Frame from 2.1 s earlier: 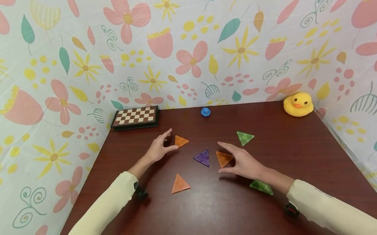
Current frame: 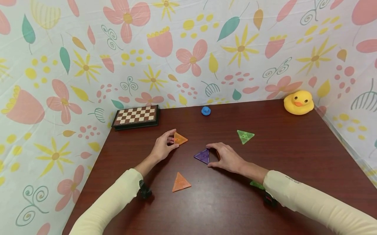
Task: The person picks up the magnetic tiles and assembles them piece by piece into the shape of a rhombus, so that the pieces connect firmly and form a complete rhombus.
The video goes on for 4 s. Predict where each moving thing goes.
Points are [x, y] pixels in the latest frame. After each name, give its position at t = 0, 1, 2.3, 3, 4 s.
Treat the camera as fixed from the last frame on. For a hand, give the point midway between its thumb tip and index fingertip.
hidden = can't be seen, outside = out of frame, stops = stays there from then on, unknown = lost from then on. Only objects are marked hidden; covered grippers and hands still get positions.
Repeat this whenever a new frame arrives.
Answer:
orange triangular magnetic tile: [180, 139] [182, 141] [200, 148] stops
left hand: [183, 138] [186, 140] [203, 148] [204, 149] [199, 151]

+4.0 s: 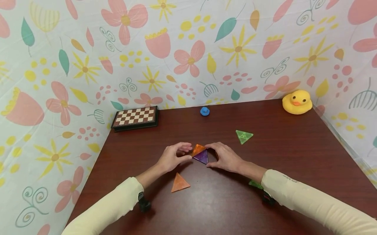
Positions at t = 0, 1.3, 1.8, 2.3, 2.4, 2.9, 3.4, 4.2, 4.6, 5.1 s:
orange triangular magnetic tile: [180, 183] [180, 183] [180, 183] [180, 183] [180, 183] [180, 181] [180, 179] [183, 170] [189, 162] [197, 159]
left hand: [198, 151] [187, 179] [186, 181] [187, 182] [187, 182] [186, 178] [185, 175] [187, 168] [193, 160] [200, 158]

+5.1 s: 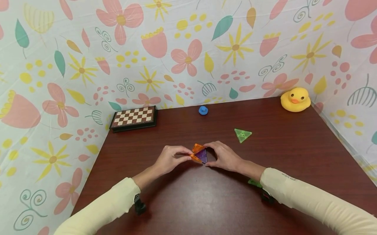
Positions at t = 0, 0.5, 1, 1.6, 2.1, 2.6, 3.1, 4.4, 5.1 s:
right hand: [211, 155] [211, 155] [211, 155] [211, 155] [211, 155] [211, 155] [211, 155] [225, 137] [245, 134]

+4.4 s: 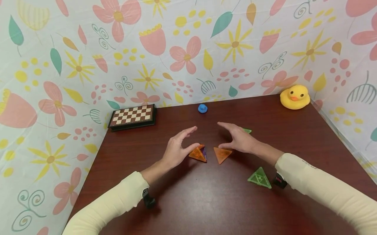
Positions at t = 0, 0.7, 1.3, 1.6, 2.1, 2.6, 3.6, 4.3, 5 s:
green triangular magnetic tile: [247, 131] [247, 131] [241, 133] [242, 133] [242, 132] [242, 131] [241, 132] [236, 132] [230, 140]
left hand: [205, 136] [227, 145] [232, 158] stops
right hand: [225, 135] [245, 132] [246, 134] [245, 134] [247, 133] [247, 131] [250, 128] [247, 132] [239, 140]

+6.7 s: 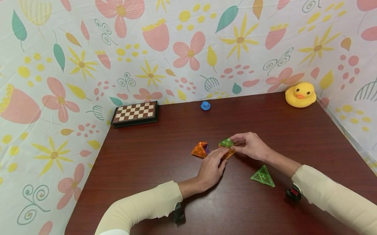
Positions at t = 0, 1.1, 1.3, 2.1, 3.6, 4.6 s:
green triangular magnetic tile: [263, 176] [263, 176] [263, 176] [262, 175] [262, 167] [259, 169]
right hand: [236, 145] [249, 153] [255, 162] [269, 176] [267, 167] [266, 171]

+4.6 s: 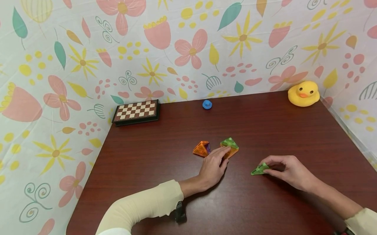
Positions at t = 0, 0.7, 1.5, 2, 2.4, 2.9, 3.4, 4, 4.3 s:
green triangular magnetic tile: [260, 169] [254, 165] [230, 152] stops
right hand: [268, 171] [260, 166] [240, 150] stops

